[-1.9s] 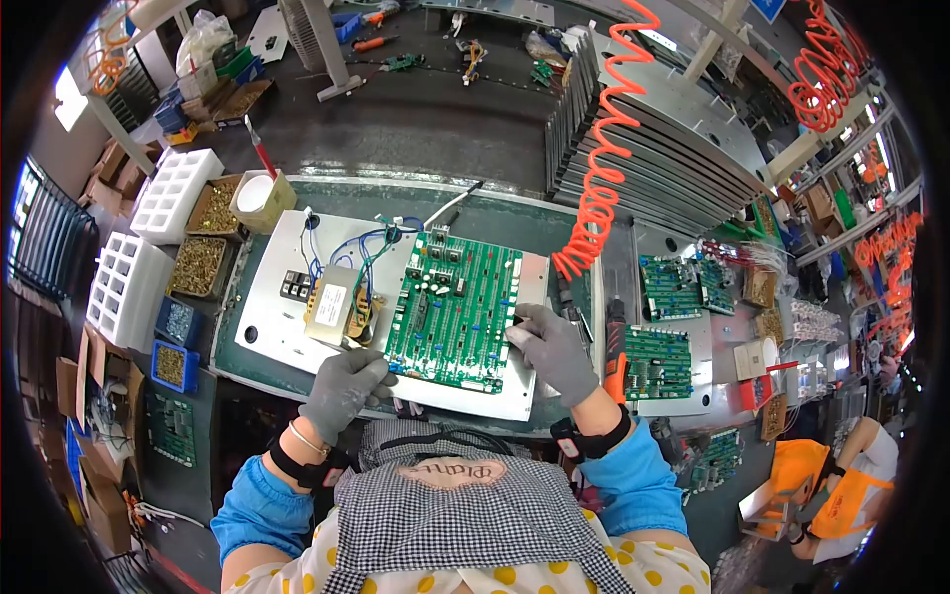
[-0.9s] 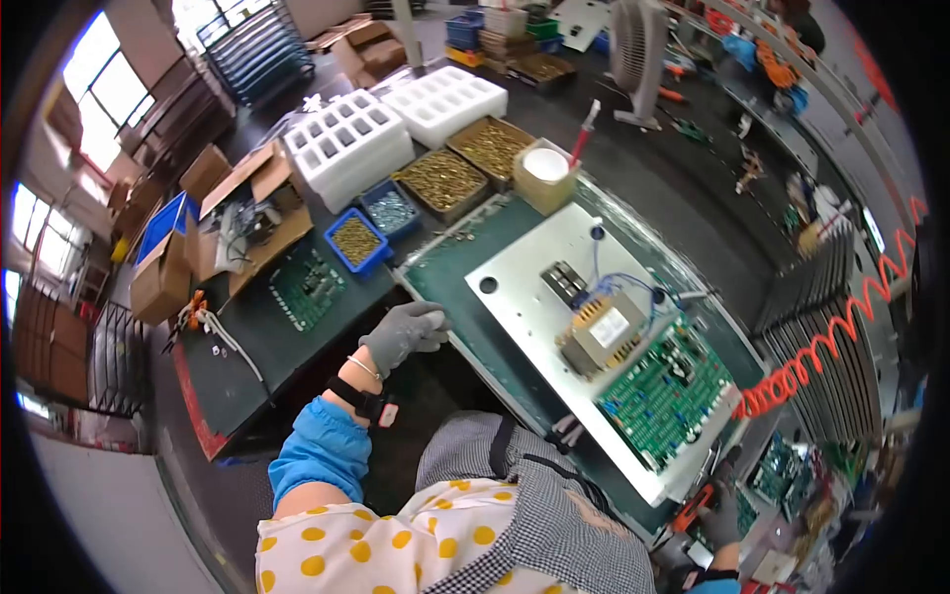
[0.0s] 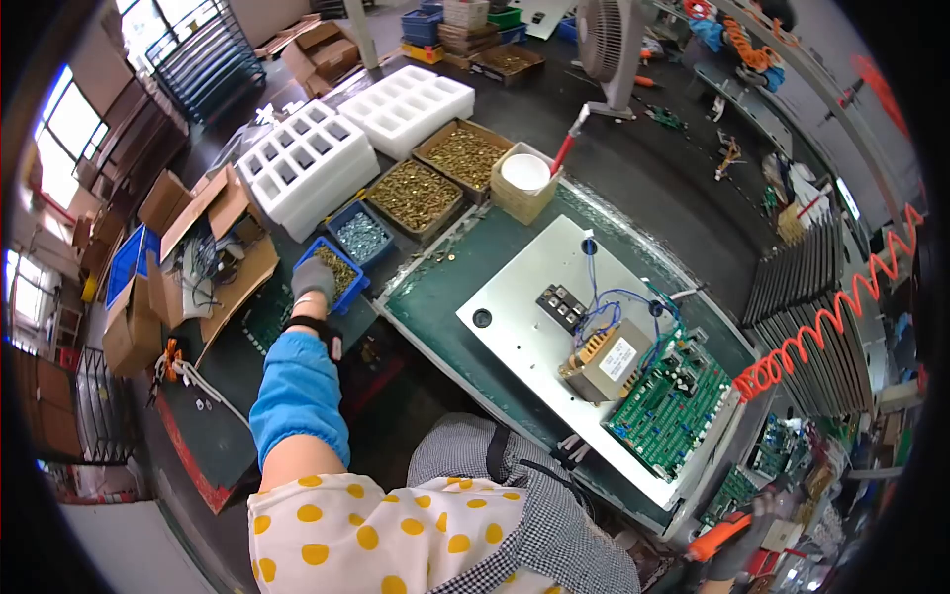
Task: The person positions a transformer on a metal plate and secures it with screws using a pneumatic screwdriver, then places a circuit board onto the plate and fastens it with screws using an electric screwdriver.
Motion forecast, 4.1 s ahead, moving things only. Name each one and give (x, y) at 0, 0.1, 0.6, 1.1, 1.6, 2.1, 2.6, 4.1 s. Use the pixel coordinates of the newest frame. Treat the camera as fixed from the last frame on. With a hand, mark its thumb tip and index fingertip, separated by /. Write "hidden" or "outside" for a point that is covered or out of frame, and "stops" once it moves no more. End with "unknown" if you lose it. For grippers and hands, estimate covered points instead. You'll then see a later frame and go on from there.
orange and grey electric screwdriver: (727, 532) (747, 534) (796, 518) (789, 593) outside (788, 549) (797, 510) (833, 379)
left hand: (327, 267)/(326, 266) (327, 265)/(322, 263) (334, 258)/(348, 251) (676, 482)/(675, 480) (700, 520)/(694, 526) (697, 484)/(694, 481) (703, 456)/(701, 443) (619, 420)/(611, 423)
right hand: (739, 516)/(758, 503) (756, 518)/(783, 504) (755, 544)/(802, 451) outside/(795, 556) unknown

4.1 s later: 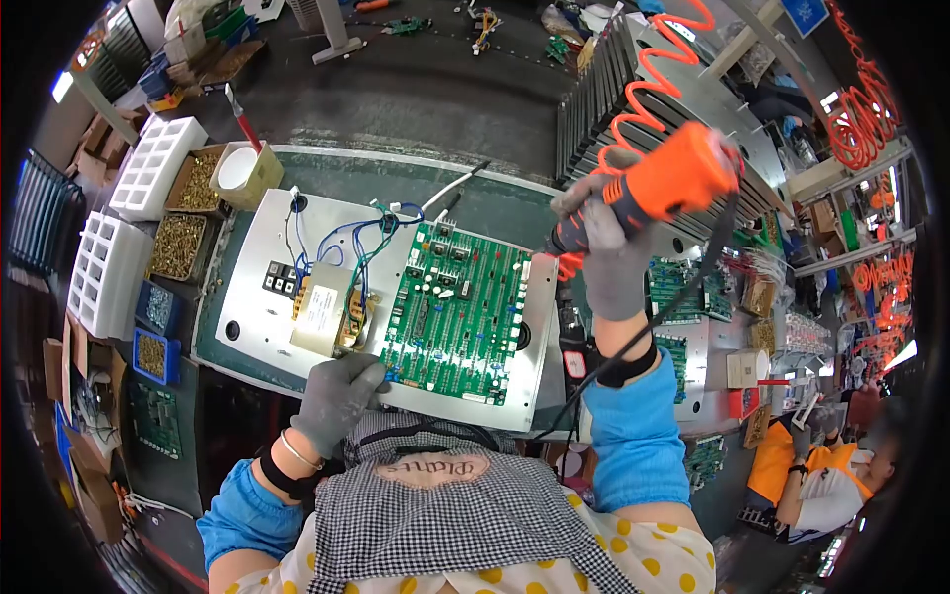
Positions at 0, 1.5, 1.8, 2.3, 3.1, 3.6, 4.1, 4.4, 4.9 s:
orange and grey electric screwdriver: (646, 193) hidden hidden hidden hidden hidden hidden outside outside
left hand: (378, 369)/(383, 372) (375, 381)/(384, 379) (374, 401)/(386, 379) (415, 537)/(428, 519) outside outside/(506, 591) (438, 573)/(440, 562) (352, 531)/(365, 539) (341, 417)/(360, 426)

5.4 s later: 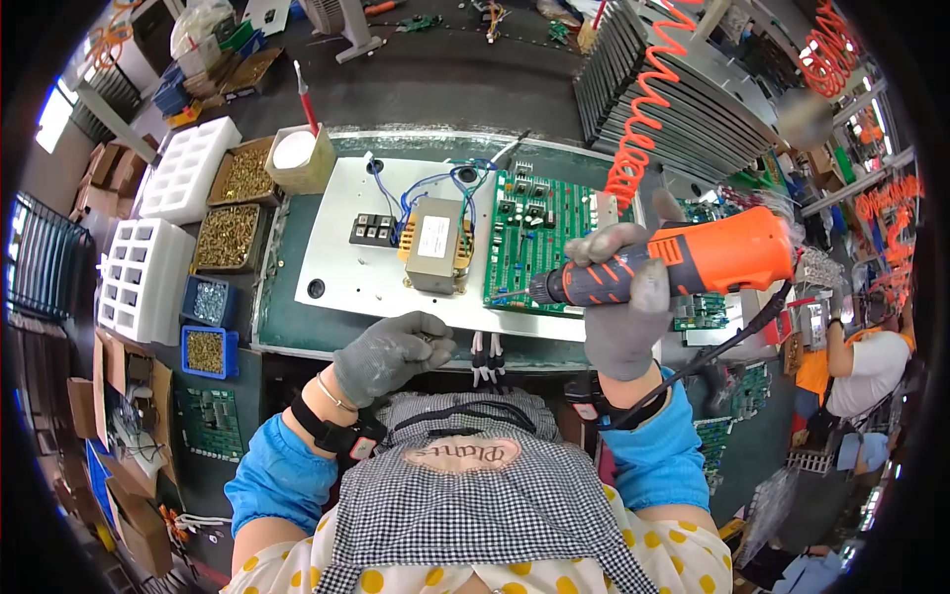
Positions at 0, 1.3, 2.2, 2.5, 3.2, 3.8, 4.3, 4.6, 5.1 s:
orange and grey electric screwdriver: (671, 263) (687, 318) (749, 330) (746, 333) (727, 249) (700, 257) (612, 233) (596, 207) (631, 93)
left hand: (440, 349)/(443, 343) (478, 341)/(489, 341) (480, 309)/(494, 310) (486, 297)/(504, 296) (499, 296)/(510, 301) (452, 279)/(473, 293) (409, 284)/(425, 289) (387, 279)/(422, 272) (316, 272)/(333, 266)
right hand: (640, 266)/(657, 192) (710, 344)/(672, 237) (728, 306)/(756, 275) (708, 312)/(748, 271) (685, 272)/(685, 210) (766, 301)/(707, 143) (667, 253)/(622, 130) (630, 222)/(602, 113) (587, 78)/(627, 51)

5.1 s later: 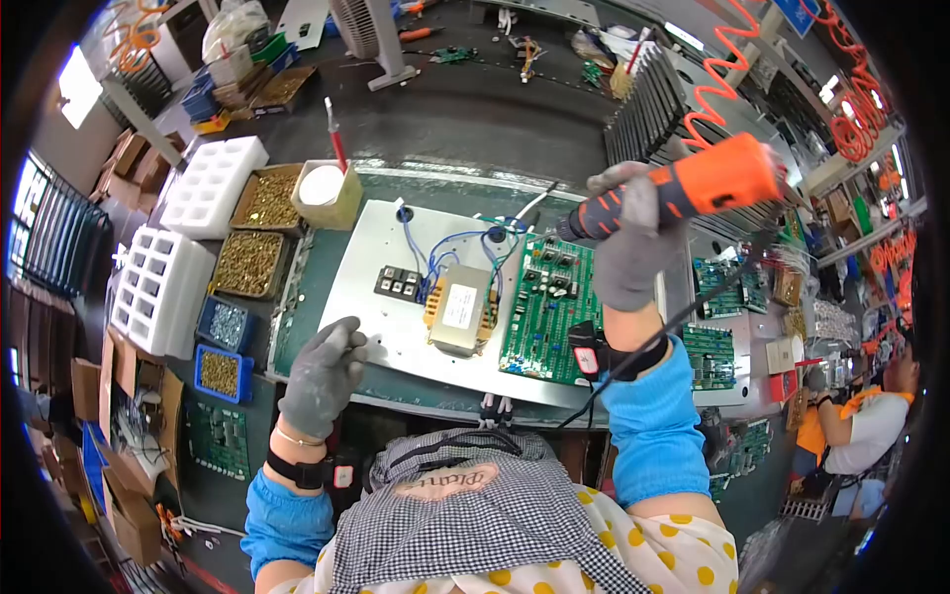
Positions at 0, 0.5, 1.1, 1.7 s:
orange and grey electric screwdriver: (671, 193) (633, 164) (577, 101) (749, 387)
left hand: (340, 331)/(357, 323) (344, 340)/(356, 327) (352, 355)/(356, 329) (199, 371)/(194, 361)
right hand: (631, 177)/(672, 141) (586, 154)/(610, 151) (540, 126)/(549, 126) (697, 383)/(718, 325)

